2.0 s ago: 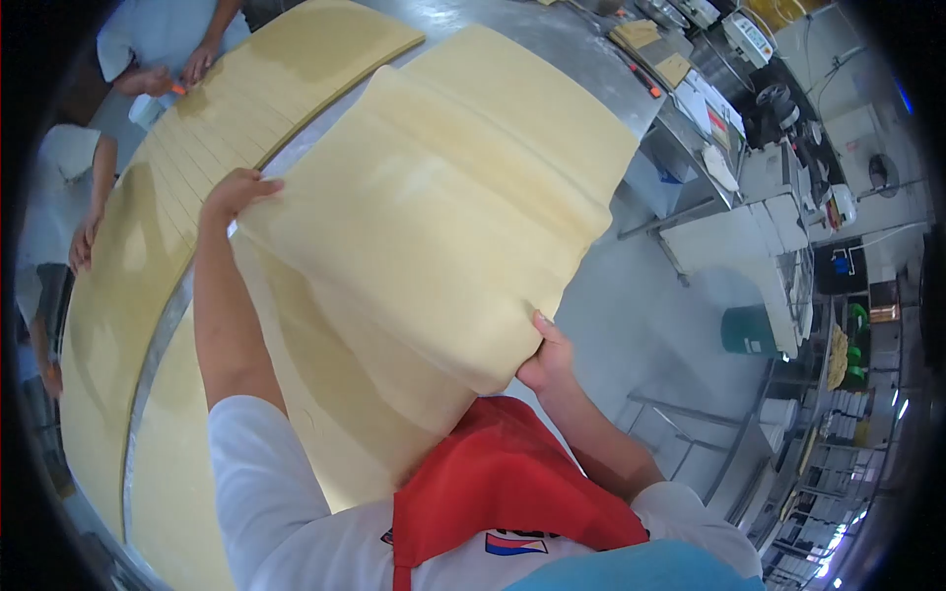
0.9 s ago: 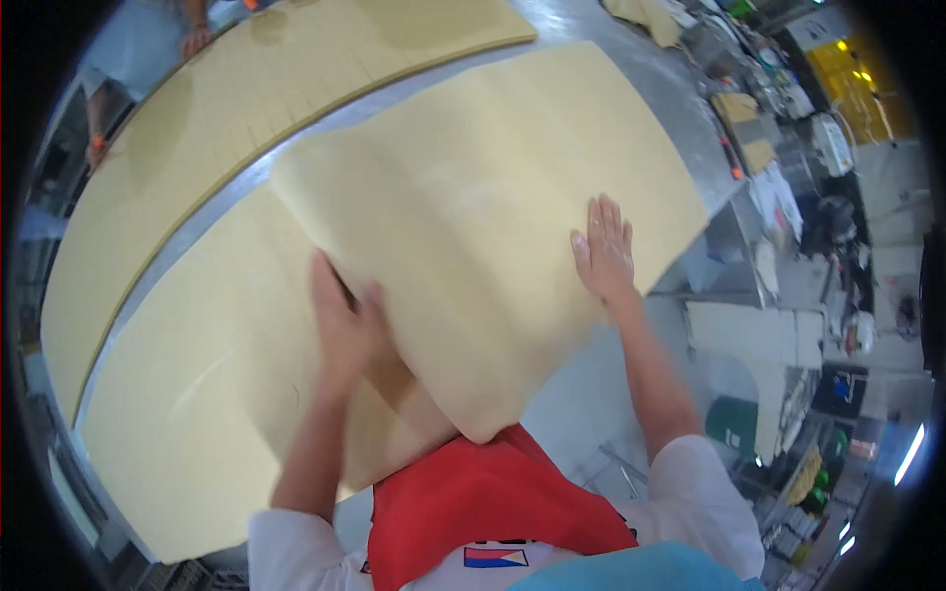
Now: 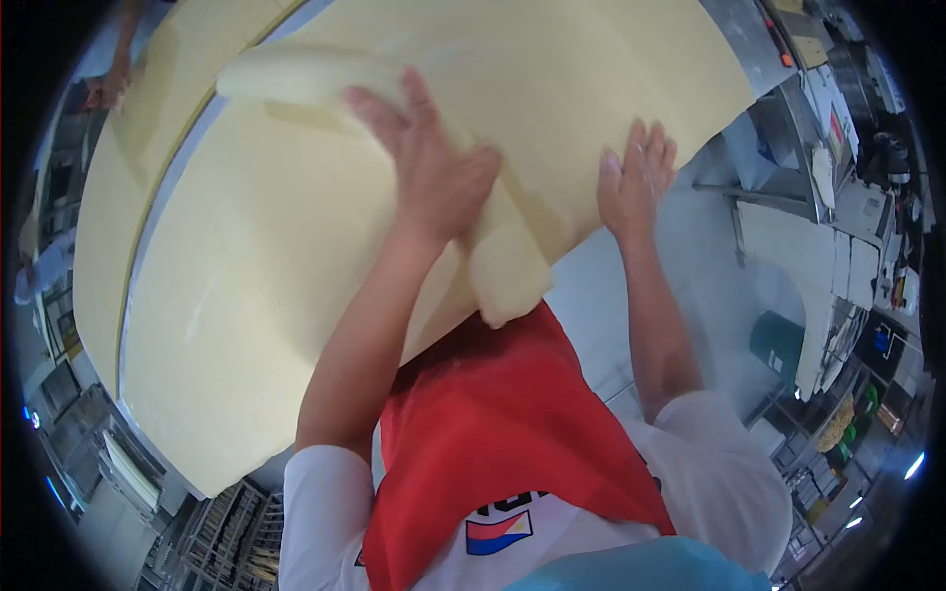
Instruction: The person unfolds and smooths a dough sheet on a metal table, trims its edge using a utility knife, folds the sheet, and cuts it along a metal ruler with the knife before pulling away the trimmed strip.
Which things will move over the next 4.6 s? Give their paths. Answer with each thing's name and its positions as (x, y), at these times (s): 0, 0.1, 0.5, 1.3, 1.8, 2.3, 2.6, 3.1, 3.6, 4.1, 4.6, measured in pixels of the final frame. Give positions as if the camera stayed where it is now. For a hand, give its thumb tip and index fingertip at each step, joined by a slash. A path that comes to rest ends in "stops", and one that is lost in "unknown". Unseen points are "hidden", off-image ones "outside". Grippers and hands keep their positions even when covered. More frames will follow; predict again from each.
large pale yellow dough sheet: (392, 185) (353, 196) (296, 257) (300, 277) (299, 260) (253, 299) (257, 298) (248, 309) (249, 289) (246, 284) (272, 327)
left hand: (474, 147)/(401, 73) (465, 146)/(394, 78) (224, 151)/(195, 137) (221, 135)/(208, 122) (226, 133)/(214, 111) (152, 168)/(159, 149) (151, 200)/(158, 184) (142, 212)/(149, 199) (239, 349)/(196, 324) (233, 340)/(189, 316) (231, 326)/(197, 307)
right hand: (612, 153)/(644, 124) (602, 203)/(640, 178) (433, 355)/(439, 320) (378, 361)/(391, 332) (352, 343)/(374, 321) (318, 393)/(334, 351) (314, 401)/(315, 372) (300, 433)/(301, 407) (419, 256)/(434, 201) (207, 178)/(204, 130) (400, 280)/(435, 239)

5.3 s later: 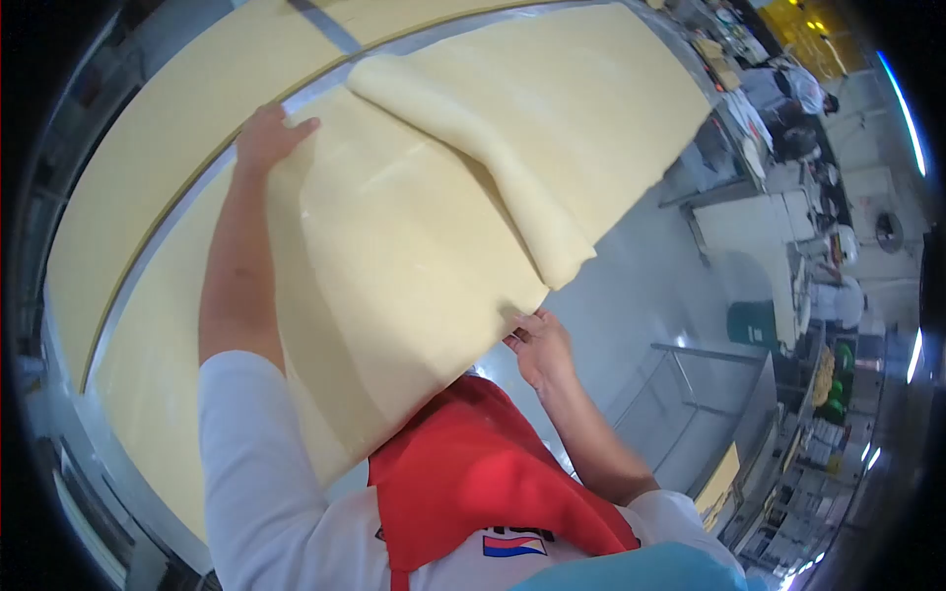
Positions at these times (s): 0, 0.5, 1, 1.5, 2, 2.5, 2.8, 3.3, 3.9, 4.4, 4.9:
large pale yellow dough sheet: (406, 214) (425, 215) (387, 215) (362, 265) (333, 259) (353, 255) (373, 239) (268, 338) (312, 309) (300, 316) (294, 314)
left hand: (317, 125)/(279, 112) (309, 127)/(283, 114) (313, 97)/(300, 90) (219, 140)/(224, 131) (337, 316)/(264, 290) (357, 287)/(275, 268) (390, 263)/(320, 226) (194, 243)/(171, 217) (212, 210)/(193, 188) (209, 221)/(190, 198) (204, 216)/(187, 195)
right hand: (519, 314)/(514, 303) (515, 307)/(513, 292) (493, 277)/(492, 260) (437, 388)/(432, 357) (446, 252)/(470, 202) (319, 150)/(325, 112) (458, 266)/(470, 220) (377, 439)/(380, 416) (381, 432)/(390, 411) (369, 440)/(378, 420) (378, 431)/(370, 407)

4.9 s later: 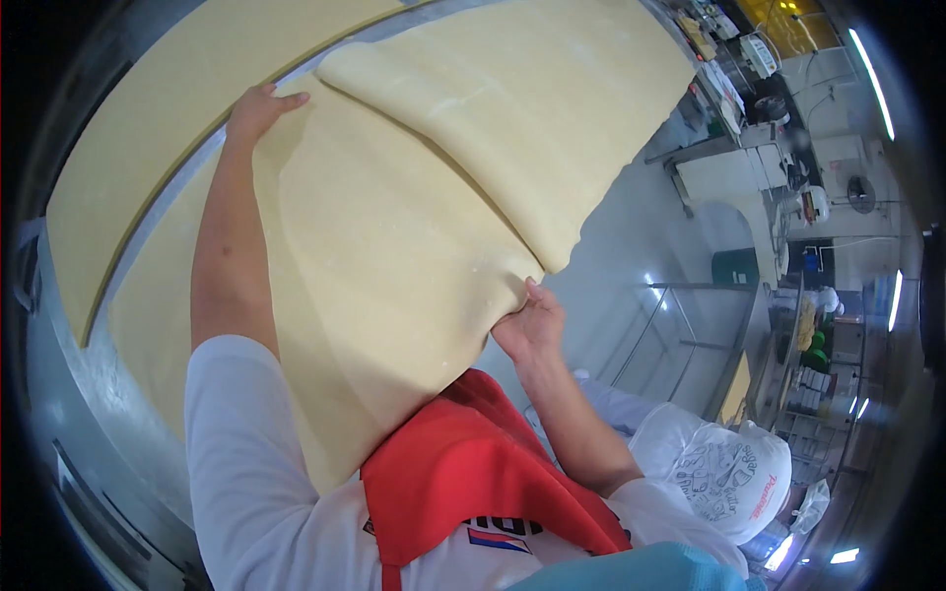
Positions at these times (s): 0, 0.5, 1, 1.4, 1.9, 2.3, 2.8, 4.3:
large pale yellow dough sheet: (429, 177) (429, 171) (396, 206) (363, 199) (368, 225) (422, 242) (384, 256) (229, 412)
left hand: (305, 97)/(267, 88) (310, 97)/(274, 89) (207, 118)/(210, 113) (326, 326)/(359, 281) (318, 337)/(275, 317) (377, 235)/(307, 224) (206, 241)/(179, 230) (81, 298)/(87, 271)
right hand: (527, 281)/(508, 265) (491, 280)/(491, 266) (454, 364)/(447, 337) (516, 286)/(525, 244) (279, 122)/(287, 83) (446, 244)/(440, 200) (459, 397)/(454, 375) (307, 540)/(310, 492)

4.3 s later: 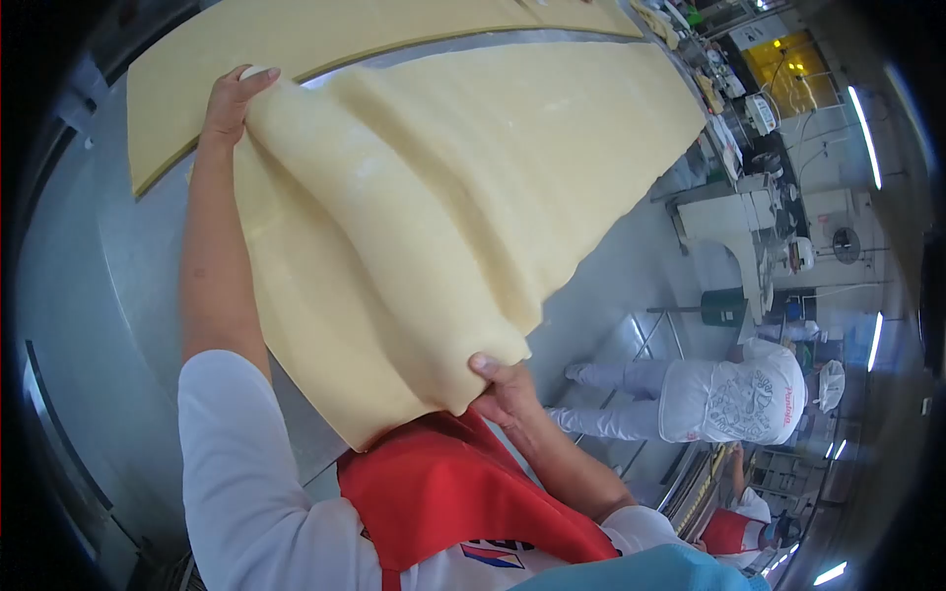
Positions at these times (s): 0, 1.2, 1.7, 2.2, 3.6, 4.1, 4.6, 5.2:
large pale yellow dough sheet: (458, 192) (427, 196) (416, 242) (364, 280) (377, 220) (377, 328) (443, 296) (509, 243)
left hand: (273, 67)/(268, 65) (251, 261)/(245, 274) (186, 312)/(187, 308) (221, 362)/(200, 352) (205, 380)/(188, 350) (279, 459)/(243, 418) (349, 467)/(323, 443) (333, 452)/(323, 435)
right hand: (477, 357)/(469, 322) (335, 98)/(340, 67) (490, 243)/(498, 205) (374, 397)/(369, 349) (217, 202)/(227, 159) (393, 316)/(395, 272) (502, 345)/(529, 319) (522, 303)/(513, 299)

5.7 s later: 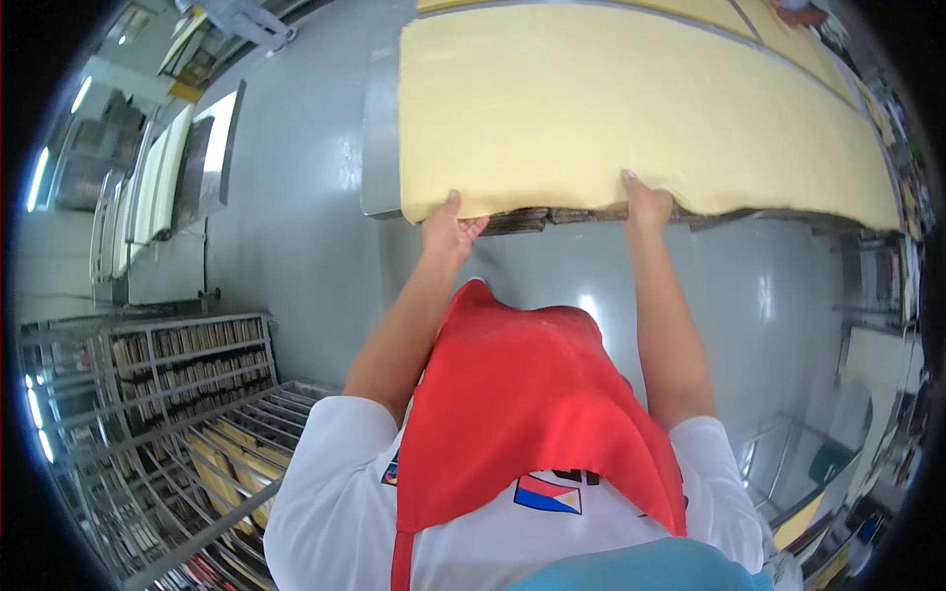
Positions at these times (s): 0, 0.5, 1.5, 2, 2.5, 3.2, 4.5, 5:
large pale yellow dough sheet: (636, 118) (657, 106) (662, 91) (710, 94) (749, 123) (774, 146) (738, 125) (647, 96)
left hand: (455, 192)/(459, 191) (450, 188)/(456, 193) (418, 194)/(433, 195) (466, 190)/(464, 189) (498, 176)/(509, 179) (588, 173)/(581, 171) (592, 201)/(585, 198) (608, 157)/(579, 127)
right hand: (629, 169)/(637, 173) (625, 170)/(632, 168) (612, 151)/(620, 122) (608, 147)/(606, 118) (729, 162)/(729, 141) (811, 192)/(804, 188) (796, 210)/(809, 214) (671, 151)/(671, 120)

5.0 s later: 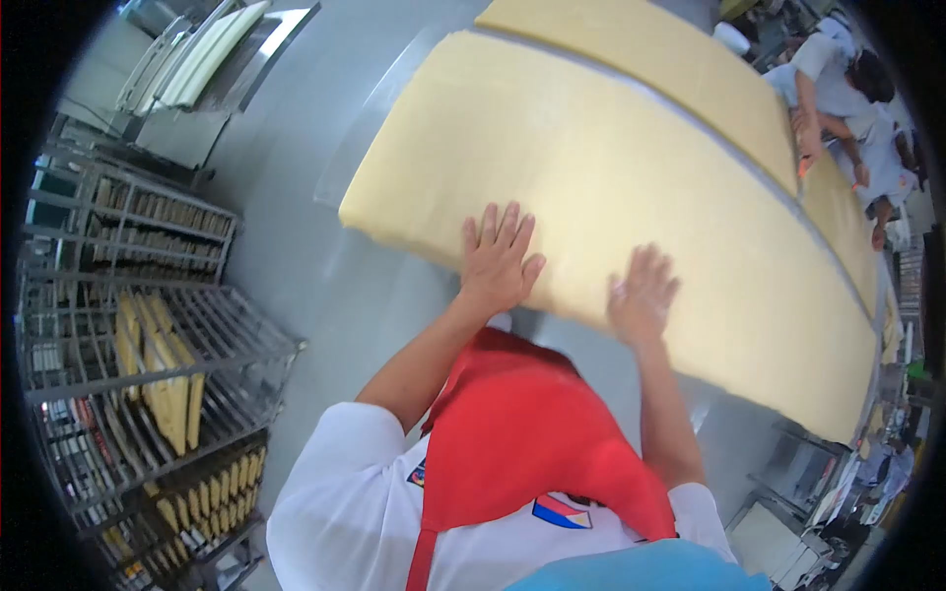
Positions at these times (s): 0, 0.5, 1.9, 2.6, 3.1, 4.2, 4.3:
large pale yellow dough sheet: (621, 214) (619, 232) (785, 320) stops
left hand: (534, 258)/(522, 216) (544, 135)/(529, 104) (740, 302)/(749, 271) (825, 353)/(831, 329) (851, 388)/(857, 371) (855, 428)/(861, 414) (855, 428)/(861, 412)
right hand: (617, 279)/(638, 248) (645, 265)/(660, 235) (721, 440)/(724, 435) (786, 479)/(786, 477) (803, 495)/(802, 494) (854, 459)/(853, 461) (858, 459)/(856, 462)

